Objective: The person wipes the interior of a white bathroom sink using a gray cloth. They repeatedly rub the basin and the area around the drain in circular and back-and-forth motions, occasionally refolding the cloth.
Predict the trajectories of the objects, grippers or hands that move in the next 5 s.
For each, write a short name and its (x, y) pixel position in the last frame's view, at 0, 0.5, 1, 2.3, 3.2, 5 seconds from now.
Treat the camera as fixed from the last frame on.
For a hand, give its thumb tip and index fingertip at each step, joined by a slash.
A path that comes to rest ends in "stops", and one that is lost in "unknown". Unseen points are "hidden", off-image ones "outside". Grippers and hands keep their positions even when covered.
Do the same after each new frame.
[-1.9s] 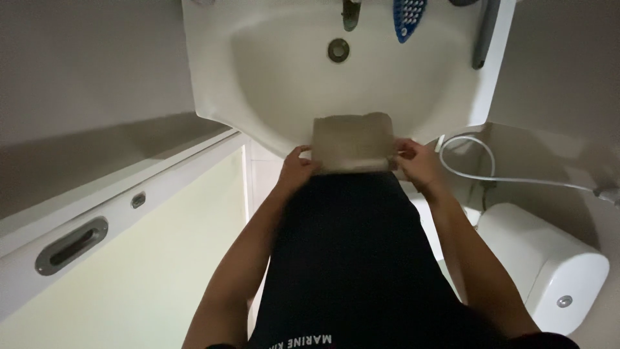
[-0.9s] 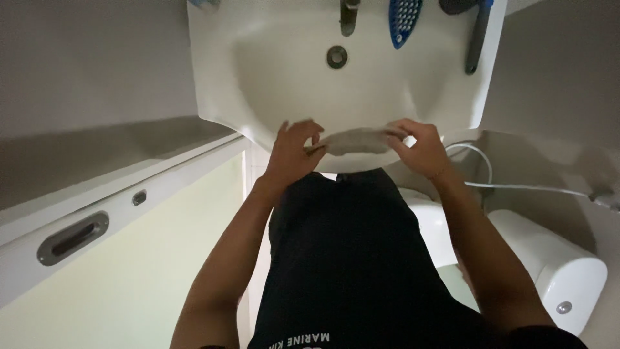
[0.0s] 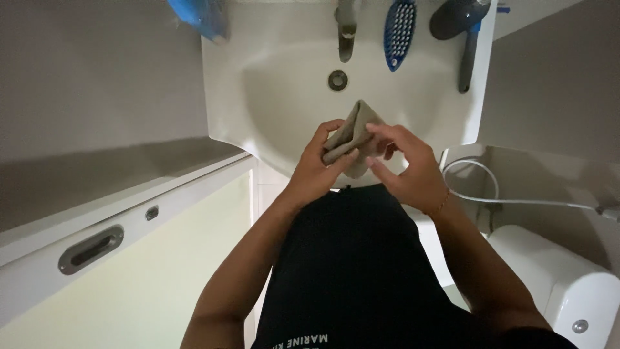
gray cloth: (355, 136) (355, 153) (359, 164) (376, 162) (358, 124) (387, 123)
left hand: (356, 151)/(350, 123) (352, 170)/(352, 138) (353, 145)/(364, 118) (358, 127)/(353, 116) (365, 144)/(342, 122) (225, 153)/(233, 158)
right hand: (366, 161)/(368, 125) (378, 165)/(381, 157) (379, 160)/(378, 139) (388, 171)/(381, 126) (342, 183)/(337, 160) (373, 127)/(376, 116)

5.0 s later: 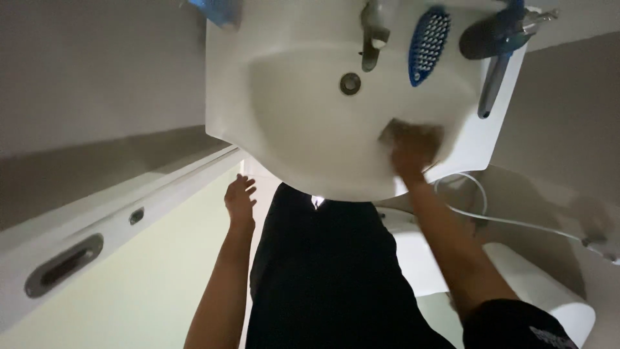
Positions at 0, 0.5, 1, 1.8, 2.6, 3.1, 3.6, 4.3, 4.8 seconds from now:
gray cloth: (409, 136) (313, 163) (263, 132) (353, 110) (403, 108) (299, 146) (354, 156) (372, 167) (309, 117)
left hand: (240, 175)/(246, 179) (227, 162)/(236, 162) (218, 160)/(231, 155) (236, 172)/(240, 175) (220, 165)/(231, 161) (227, 163)/(234, 162) (235, 160)/(234, 169) (236, 161)/(231, 172) (233, 164)/(230, 174)
right hand: (394, 141)/(397, 129) (314, 163)/(310, 158) (259, 129)/(260, 124) (354, 112)/(360, 105) (388, 110)/(395, 121) (304, 147)/(302, 141) (322, 143)/(326, 145) (366, 163)/(368, 158) (307, 116)/(309, 112)

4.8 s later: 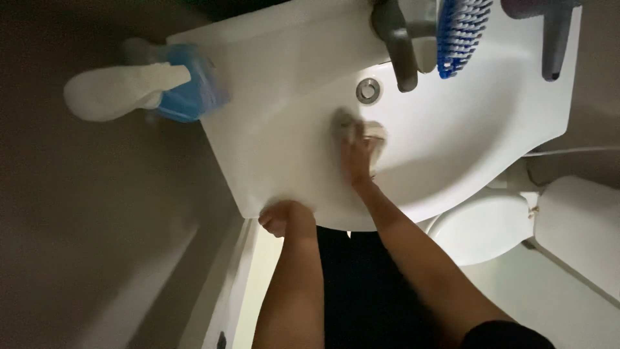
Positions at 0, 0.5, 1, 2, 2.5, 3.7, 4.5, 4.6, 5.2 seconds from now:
gray cloth: (360, 136) (459, 121) (349, 111) (378, 114) (468, 183) (418, 108) (320, 60) (301, 80) (343, 187)
left hand: (271, 207)/(272, 220) (277, 209)/(278, 217) (262, 228)/(266, 212) (280, 209)/(270, 218) (271, 222)/(271, 228) (309, 239)/(321, 225) (314, 233)/(329, 219) (314, 234)/(328, 218) (309, 227)/(323, 216)
right hand: (357, 135)/(358, 129) (425, 127)/(430, 124) (346, 115)/(357, 98) (370, 131)/(373, 127) (462, 192)/(454, 184) (430, 94)/(421, 99) (310, 95)/(294, 67) (294, 116)/(269, 91) (375, 171)/(368, 183)

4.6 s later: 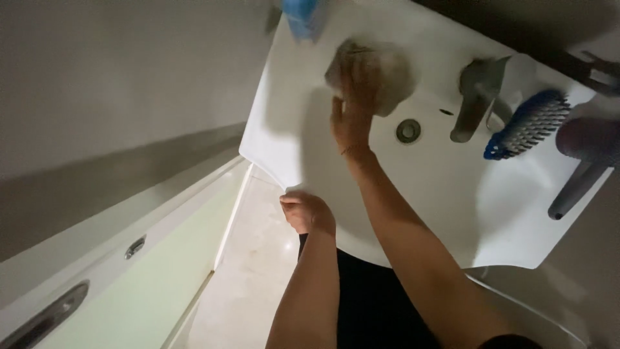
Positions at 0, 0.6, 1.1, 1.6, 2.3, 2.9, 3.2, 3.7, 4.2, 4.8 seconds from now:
gray cloth: (370, 76) (326, 184) (438, 150) (361, 183) (328, 107) (446, 151) (440, 202) (473, 238) (384, 242) (478, 208)
left hand: (282, 199)/(300, 197) (280, 192)/(296, 193) (287, 197)/(303, 198) (279, 194)/(295, 196) (283, 193)/(298, 196) (277, 200)/(292, 201) (281, 198)/(296, 199) (282, 197)/(295, 196) (289, 196)/(293, 203) (285, 213)/(299, 215)
right hand: (341, 98)/(344, 64) (358, 189)/(346, 195) (433, 146)/(441, 142) (359, 183)/(350, 184) (328, 127)/(325, 123) (437, 164)/(440, 167) (411, 203)/(413, 200) (452, 241)/(455, 248) (383, 259)/(372, 237) (472, 220)/(473, 224)

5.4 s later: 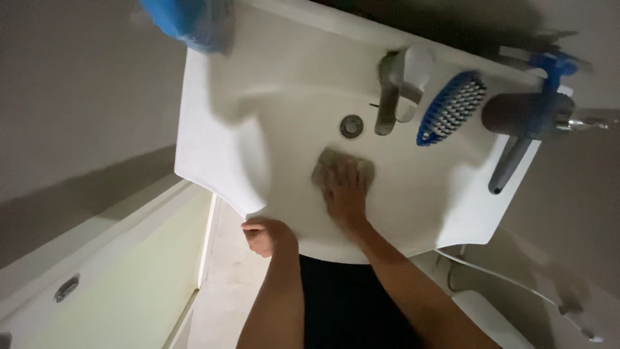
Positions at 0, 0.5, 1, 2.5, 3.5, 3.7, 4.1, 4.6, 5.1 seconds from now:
gray cloth: (342, 170) (313, 165) (390, 170) (293, 175) (348, 173) (347, 171) (350, 170) (353, 173) (355, 182)
right hand: (327, 187)/(328, 165) (304, 173)/(302, 162) (376, 185)/(373, 171) (299, 190)/(286, 176) (367, 165)/(368, 159) (365, 156)/(365, 155) (370, 150)/(382, 137) (359, 168)/(368, 164) (360, 184)/(366, 179)

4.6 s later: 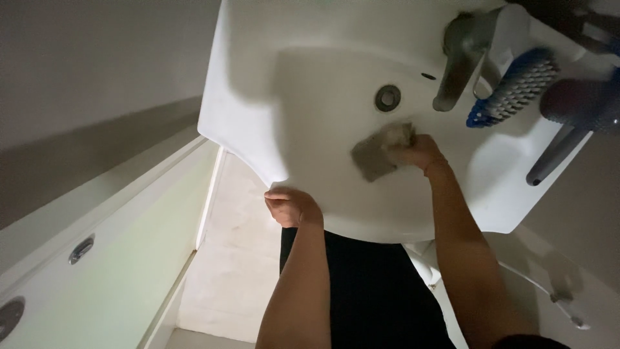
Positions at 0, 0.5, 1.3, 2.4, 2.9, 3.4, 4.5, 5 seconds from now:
gray cloth: (382, 151) (380, 161) (329, 136) (344, 165) (341, 163) (439, 151) (356, 180) (291, 122)
left hand: (267, 195)/(286, 195) (268, 195)/(286, 195) (265, 196)/(273, 192) (231, 155)/(221, 138) (218, 126)/(212, 138) (221, 131)/(219, 145) (236, 150)/(228, 158) (202, 126)/(220, 129)
right hand: (391, 147)/(399, 143) (388, 163)/(392, 159) (336, 161)/(333, 156) (315, 150)/(335, 148) (350, 170)/(355, 163) (429, 148)/(430, 148) (345, 172)/(352, 164) (303, 130)/(315, 116)

